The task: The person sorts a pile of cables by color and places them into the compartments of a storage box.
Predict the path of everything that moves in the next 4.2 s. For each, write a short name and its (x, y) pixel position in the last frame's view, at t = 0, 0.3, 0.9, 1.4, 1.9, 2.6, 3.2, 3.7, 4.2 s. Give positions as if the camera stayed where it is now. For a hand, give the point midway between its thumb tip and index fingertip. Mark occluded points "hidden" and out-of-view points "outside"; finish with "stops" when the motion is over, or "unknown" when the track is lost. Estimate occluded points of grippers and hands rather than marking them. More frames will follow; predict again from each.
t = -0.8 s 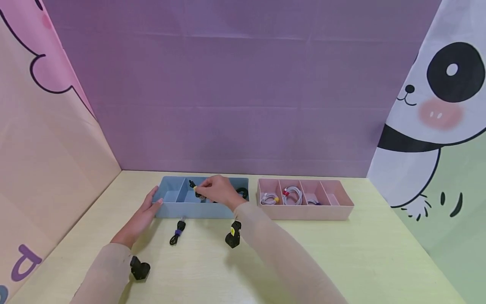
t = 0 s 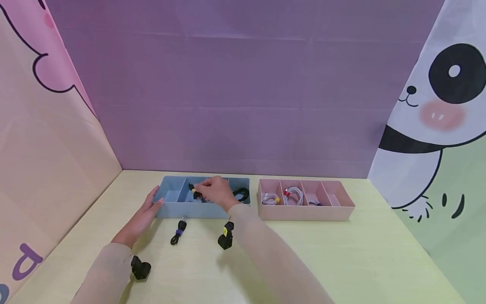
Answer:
right hand: (190, 188) (190, 189) (191, 193) (189, 194) (186, 200) (181, 209) (177, 217) (176, 221) (179, 228)

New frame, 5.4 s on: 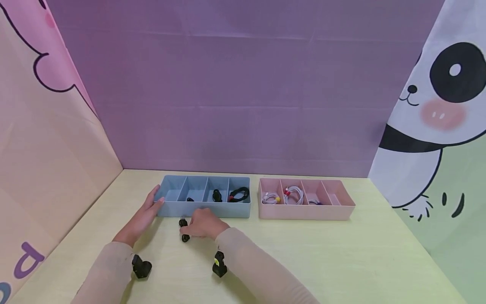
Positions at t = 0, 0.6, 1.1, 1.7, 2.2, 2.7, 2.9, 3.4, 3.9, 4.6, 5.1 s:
black cable with purple tie: (184, 230) (186, 229) (185, 225) (182, 217) (178, 206) (175, 199) (174, 196) (173, 191) (174, 190) (168, 199) (168, 199)
right hand: (184, 231) (188, 233) (186, 229) (183, 222) (178, 210) (175, 203) (174, 201) (171, 196) stops

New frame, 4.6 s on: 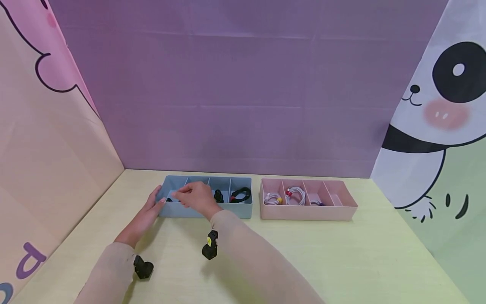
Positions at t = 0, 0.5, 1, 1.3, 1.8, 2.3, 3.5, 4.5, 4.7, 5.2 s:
right hand: (169, 193) (172, 193) (175, 194) (179, 197) (183, 200) (186, 204) (210, 211) (238, 211) (246, 211) (258, 211)

